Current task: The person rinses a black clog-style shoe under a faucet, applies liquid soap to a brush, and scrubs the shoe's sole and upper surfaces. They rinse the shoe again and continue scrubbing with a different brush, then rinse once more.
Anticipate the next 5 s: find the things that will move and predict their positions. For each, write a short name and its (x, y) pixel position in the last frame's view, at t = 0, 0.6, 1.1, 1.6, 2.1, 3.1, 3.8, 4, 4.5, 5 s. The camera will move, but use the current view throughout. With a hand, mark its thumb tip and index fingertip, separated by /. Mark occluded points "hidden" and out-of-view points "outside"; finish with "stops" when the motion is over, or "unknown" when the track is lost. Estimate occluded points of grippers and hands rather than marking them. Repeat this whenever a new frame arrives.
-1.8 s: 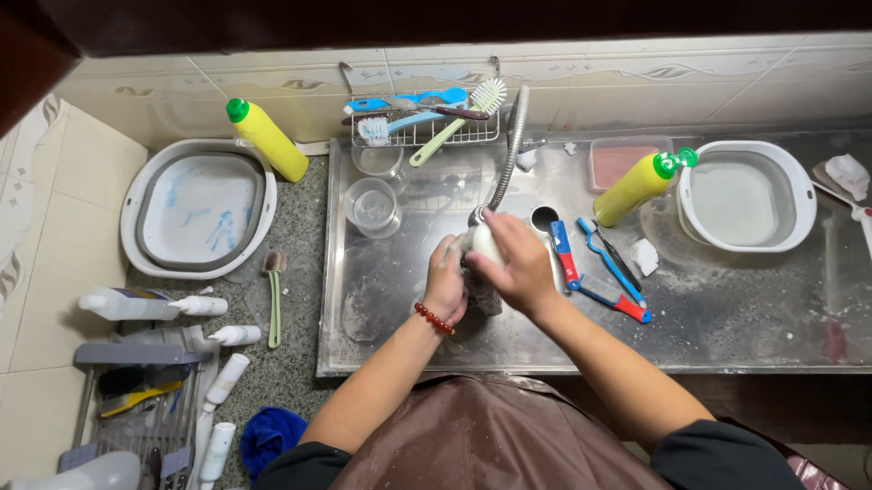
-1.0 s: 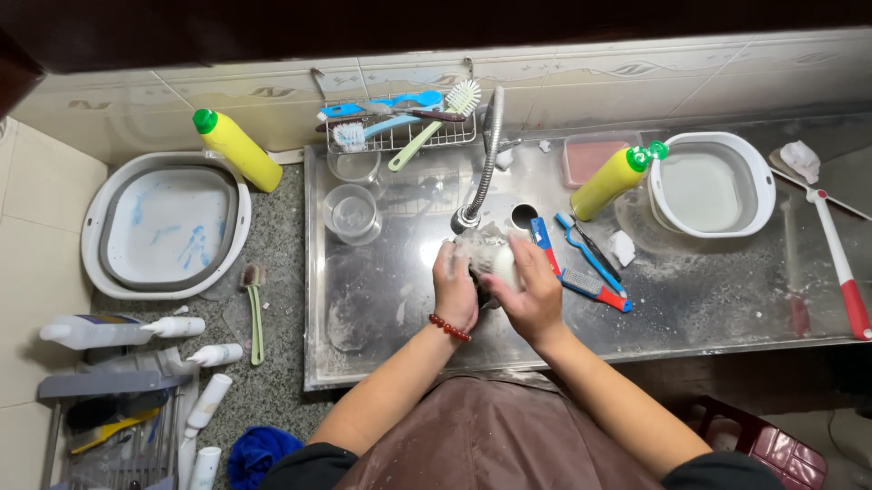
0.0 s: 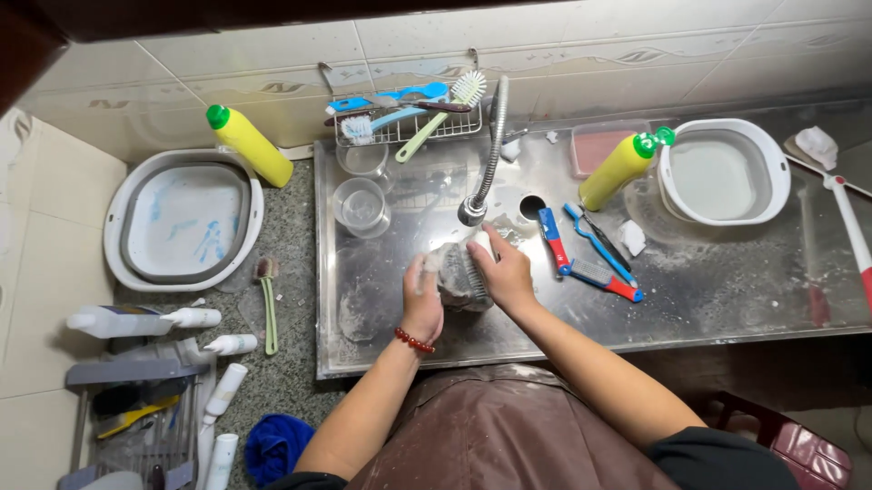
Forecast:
black clog shoe: (458, 278) (449, 300) (421, 308) (425, 308) (441, 298) (451, 288) (425, 286) (434, 290) (425, 307) (433, 303)
white and mint oval scrub brush: (477, 259) (433, 284) (478, 260) (482, 251) (433, 263) (416, 286) (475, 256) (488, 244) (459, 254) (482, 240)
left hand: (439, 261)/(445, 268) (397, 290)/(412, 285) (359, 305)/(374, 299) (359, 311)/(371, 305) (384, 285)/(405, 280) (386, 278)/(406, 272) (365, 286)/(389, 276) (396, 292)/(403, 286) (406, 326)/(410, 299) (409, 344)/(411, 320)
right hand: (470, 246)/(484, 224) (408, 297)/(413, 259) (447, 278)/(458, 251) (465, 254)/(484, 236) (419, 272)/(427, 242) (410, 307)/(406, 271) (460, 268)/(481, 241) (463, 266)/(475, 236) (449, 265)/(461, 239) (464, 269)/(465, 240)

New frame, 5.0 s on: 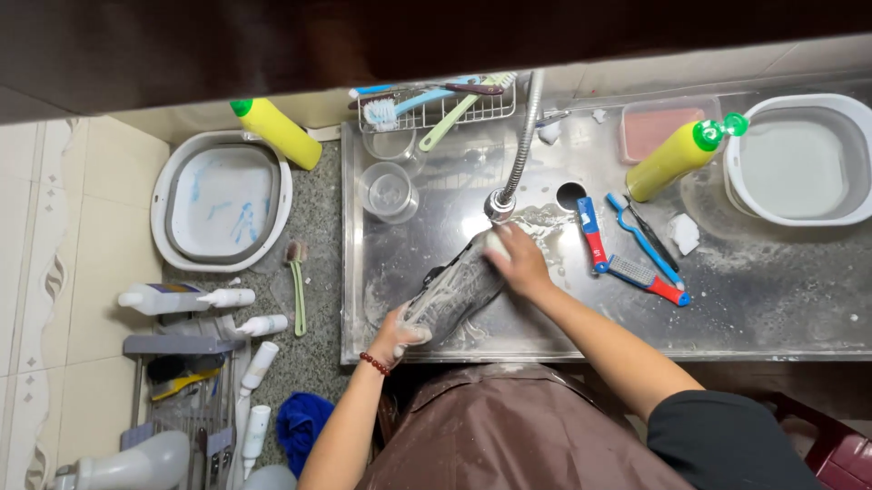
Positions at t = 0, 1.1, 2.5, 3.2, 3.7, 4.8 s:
black clog shoe: (454, 290) (445, 251) (459, 264) (466, 258) (469, 254) (471, 235)
white and mint oval scrub brush: (495, 246) (526, 239) (540, 258) (540, 258) (540, 258) (526, 245)
flexible chrome faucet: (525, 144) (525, 144) (525, 144) (526, 140) (496, 152) (508, 149)
left hand: (427, 331)/(431, 305) (428, 298)/(423, 275) (409, 299)/(414, 280) (448, 287)/(439, 270) (458, 273)/(438, 254) (457, 219)/(434, 214)
right hand: (485, 260)/(487, 229) (518, 242)/(529, 214) (496, 204)/(489, 207) (519, 180)/(505, 176) (471, 222)/(467, 205) (529, 252)/(540, 220)

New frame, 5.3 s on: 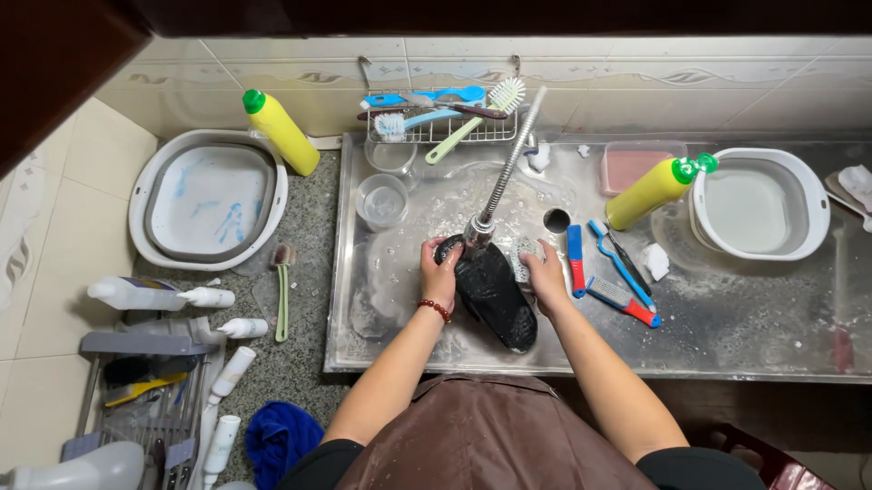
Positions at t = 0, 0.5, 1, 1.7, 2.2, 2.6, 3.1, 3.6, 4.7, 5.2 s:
black clog shoe: (488, 290) (468, 271) (402, 269) (396, 269) (393, 270) (399, 271) (387, 274) (374, 275) (367, 281) (372, 274)
white and mint oval scrub brush: (531, 261) (512, 258) (458, 271) (461, 273) (449, 257) (474, 277) (461, 267) (468, 269) (454, 276) (471, 272)
left hand: (463, 247)/(446, 236) (431, 220)/(428, 216) (360, 241)/(353, 237) (357, 251)/(349, 248) (355, 254)/(346, 251) (360, 252)/(352, 249) (334, 260)/(329, 255) (301, 270)/(298, 265) (295, 277)/(292, 272) (303, 268)/(300, 264)
right hand: (520, 256)/(532, 237) (511, 257)/(516, 233) (465, 265)/(457, 254) (461, 247)/(446, 243) (450, 259)/(445, 241) (468, 265)/(472, 264) (460, 235)/(449, 242) (463, 276)/(458, 251) (448, 247)/(445, 257) (470, 268)/(465, 257)

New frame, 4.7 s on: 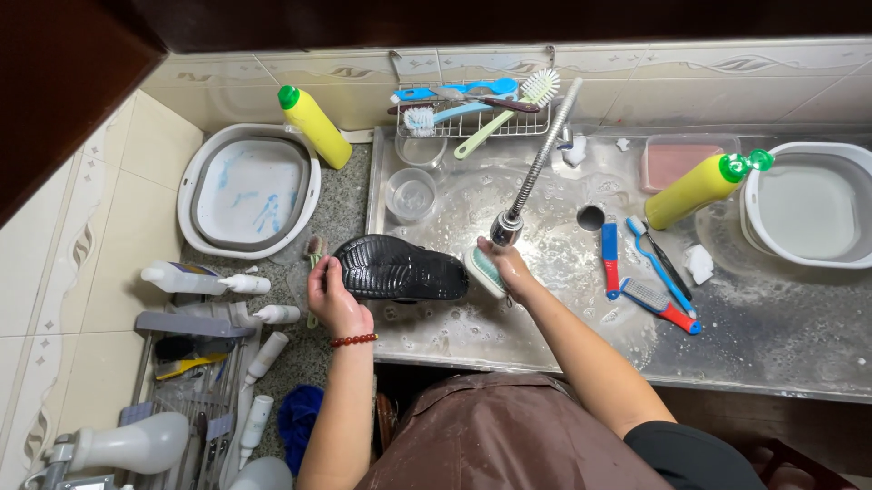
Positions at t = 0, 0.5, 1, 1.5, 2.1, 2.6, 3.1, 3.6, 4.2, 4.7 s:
black clog shoe: (398, 269) (404, 264) (390, 266) (431, 256) (553, 264) (539, 261) (549, 269) (541, 278) (464, 260) (443, 269)
white and mint oval scrub brush: (485, 271) (502, 268) (468, 236) (471, 202) stops
left hand: (330, 261)/(328, 256) (338, 253)/(336, 249) (329, 261)/(324, 255) (355, 258)/(359, 242) (484, 226)/(492, 234) (476, 218)/(482, 219) (487, 229)/(499, 227) (482, 227)/(489, 219) (420, 245)/(426, 233) (389, 253)/(396, 253)
right hand: (481, 242)/(478, 251) (502, 264)/(498, 252) (482, 230)/(476, 230) (508, 233)/(487, 236) (633, 245)/(619, 249) (604, 267)/(594, 264) (623, 270)/(607, 275) (602, 281)/(578, 309) (515, 248)/(521, 250) (477, 270)/(481, 237)

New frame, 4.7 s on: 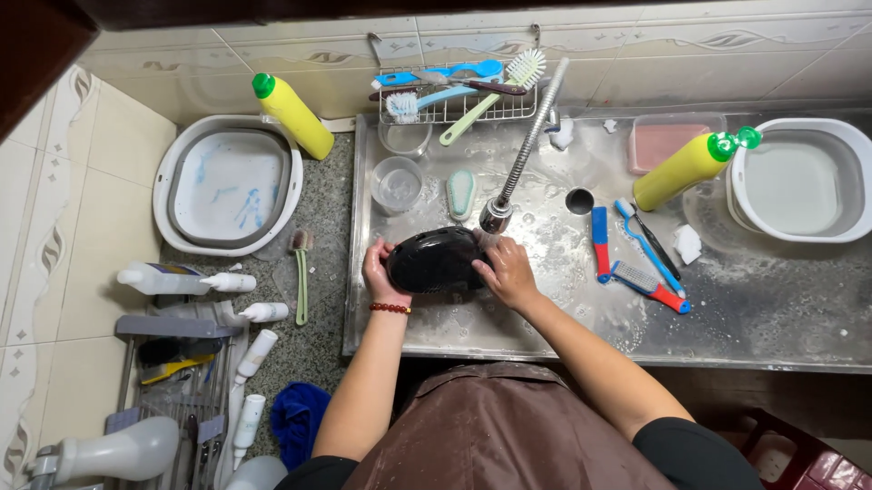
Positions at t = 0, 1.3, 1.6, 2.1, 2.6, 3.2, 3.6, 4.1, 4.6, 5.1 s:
black clog shoe: (437, 261) (551, 271) (539, 269) (450, 267) (398, 278) (404, 279) (471, 261) (457, 252) (423, 249) (426, 257)
blue and red handled brush: (601, 242) (601, 242) (601, 242) (600, 236) (496, 260) (492, 257) (554, 261) (550, 280) (502, 258) (505, 259)
left hand: (381, 247)/(389, 247) (488, 233)/(487, 226) (475, 220)/(481, 215) (414, 237)/(401, 229) (359, 256)/(343, 252) (343, 253)/(344, 253) (402, 238)/(416, 240) (413, 243)/(400, 213) (420, 259)/(385, 202) (413, 264)/(378, 211)
right hand: (472, 261)/(474, 228) (613, 255)/(604, 288) (596, 254)/(577, 286) (586, 244)/(611, 220) (492, 246)/(486, 252) (474, 230)/(486, 254) (529, 244)/(528, 242) (525, 257)/(525, 260) (485, 230)/(488, 254) (476, 231)/(467, 239)

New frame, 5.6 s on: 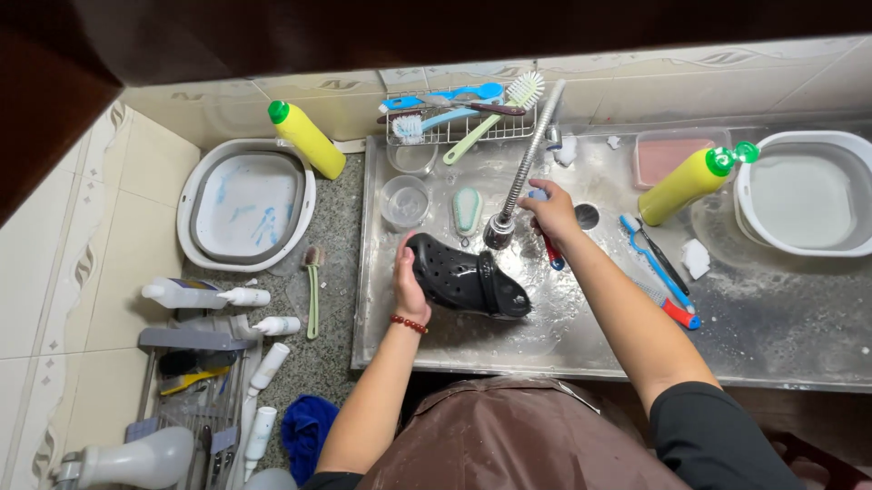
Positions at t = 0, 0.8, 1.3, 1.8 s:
black clog shoe: (466, 279) (534, 269) (482, 283) (452, 272)
blue and red handled brush: (546, 231) (586, 290) (553, 210) (573, 196)
left hand: (407, 251)/(414, 231) (487, 237)/(492, 220) (449, 268)/(433, 241) (437, 259)/(409, 230)
right hand: (520, 202)/(526, 184) (558, 251)/(564, 245) (510, 193)/(504, 158) (548, 188)/(570, 134)

